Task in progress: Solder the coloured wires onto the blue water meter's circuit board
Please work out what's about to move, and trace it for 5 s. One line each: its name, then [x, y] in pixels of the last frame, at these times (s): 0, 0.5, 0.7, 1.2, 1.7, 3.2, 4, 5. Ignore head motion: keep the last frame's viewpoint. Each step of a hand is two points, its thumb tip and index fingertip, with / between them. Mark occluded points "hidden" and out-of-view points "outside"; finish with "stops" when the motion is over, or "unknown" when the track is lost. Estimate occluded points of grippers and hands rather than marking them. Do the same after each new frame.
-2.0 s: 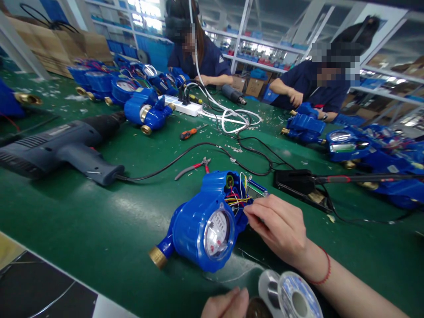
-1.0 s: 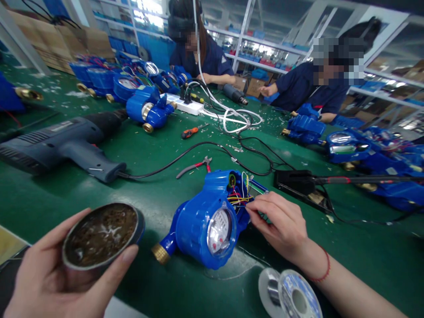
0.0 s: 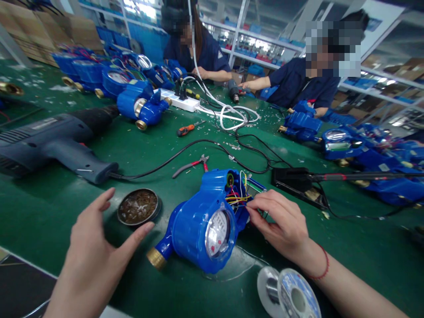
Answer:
black and red soldering iron: [353, 177] [353, 177] [353, 177] [353, 177] [353, 177] [359, 174] outside [392, 236]
bunch of thin coloured wires: [240, 199] [248, 203] [251, 203] [259, 208] [257, 201] [259, 205] [259, 204] [253, 206]
right hand: [250, 208]/[250, 210] [268, 204]/[267, 211] [272, 197]/[269, 202] [275, 173]/[273, 179] [268, 178]/[269, 184] [360, 168]/[365, 179] outside [372, 238]/[351, 225]

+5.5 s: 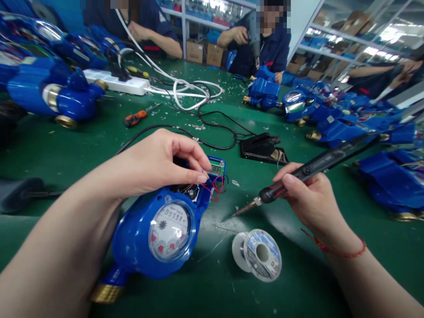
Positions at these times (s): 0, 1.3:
black and red soldering iron: [310, 170] [296, 172]

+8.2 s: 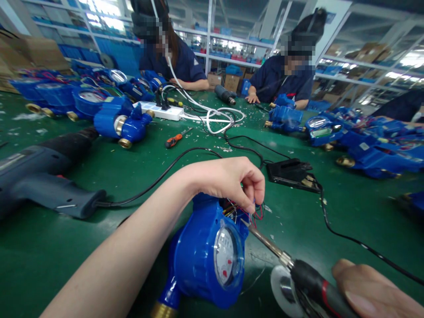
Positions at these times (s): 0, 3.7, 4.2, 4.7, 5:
black and red soldering iron: hidden hidden hidden [390, 241] [287, 208]
bunch of thin coloured wires: [249, 213] [248, 214] [248, 211] [243, 203] [239, 206]
left hand: [254, 215]/[258, 206] [251, 217]/[256, 207] [251, 217]/[256, 207] [250, 176]/[253, 174] [219, 191]/[228, 196]

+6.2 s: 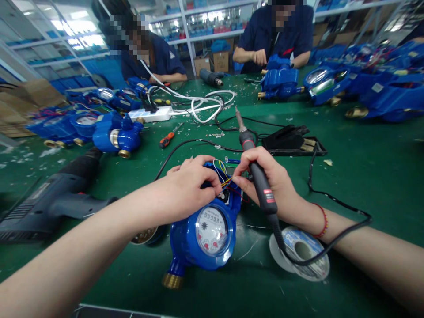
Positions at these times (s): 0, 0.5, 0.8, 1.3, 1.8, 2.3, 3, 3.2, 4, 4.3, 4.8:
black and red soldering iron: [258, 172] [265, 173] [266, 172] [259, 177] [254, 178] [256, 176] [258, 175] [261, 173] [350, 196] [404, 225] [381, 218]
bunch of thin coloured wires: [226, 181] [224, 184] [228, 181] [227, 182] [226, 182] [226, 181] [228, 181] [228, 179] [240, 181] [249, 188] [232, 181]
left hand: [214, 189]/[216, 195] [212, 180]/[211, 184] [217, 190]/[221, 196] [210, 189]/[222, 195] unknown
right hand: [236, 179]/[243, 171] [241, 179]/[249, 173] [242, 179]/[250, 170] [237, 192]/[243, 183] [241, 187]/[238, 183] [239, 186]/[240, 182] [237, 183]/[242, 177] [241, 180]/[245, 176] [295, 197]/[321, 190] [334, 222]/[380, 228] [325, 221]/[359, 223]

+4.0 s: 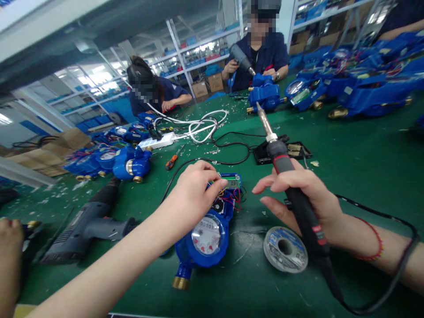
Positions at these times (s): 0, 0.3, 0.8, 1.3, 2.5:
black and red soldering iron: [296, 194] [333, 212] [327, 209] [231, 184] [247, 173]
bunch of thin coloured wires: [227, 192] [237, 196] [221, 192] [213, 188] [222, 192]
left hand: [224, 182]/[222, 188] [221, 192]/[225, 195] [210, 190]/[207, 194] [214, 188]/[209, 196] [217, 197]/[218, 201]
right hand: [266, 200]/[271, 193] [296, 216]/[309, 215] [294, 217]/[304, 214] [219, 192]/[219, 187] [232, 181]/[237, 173]

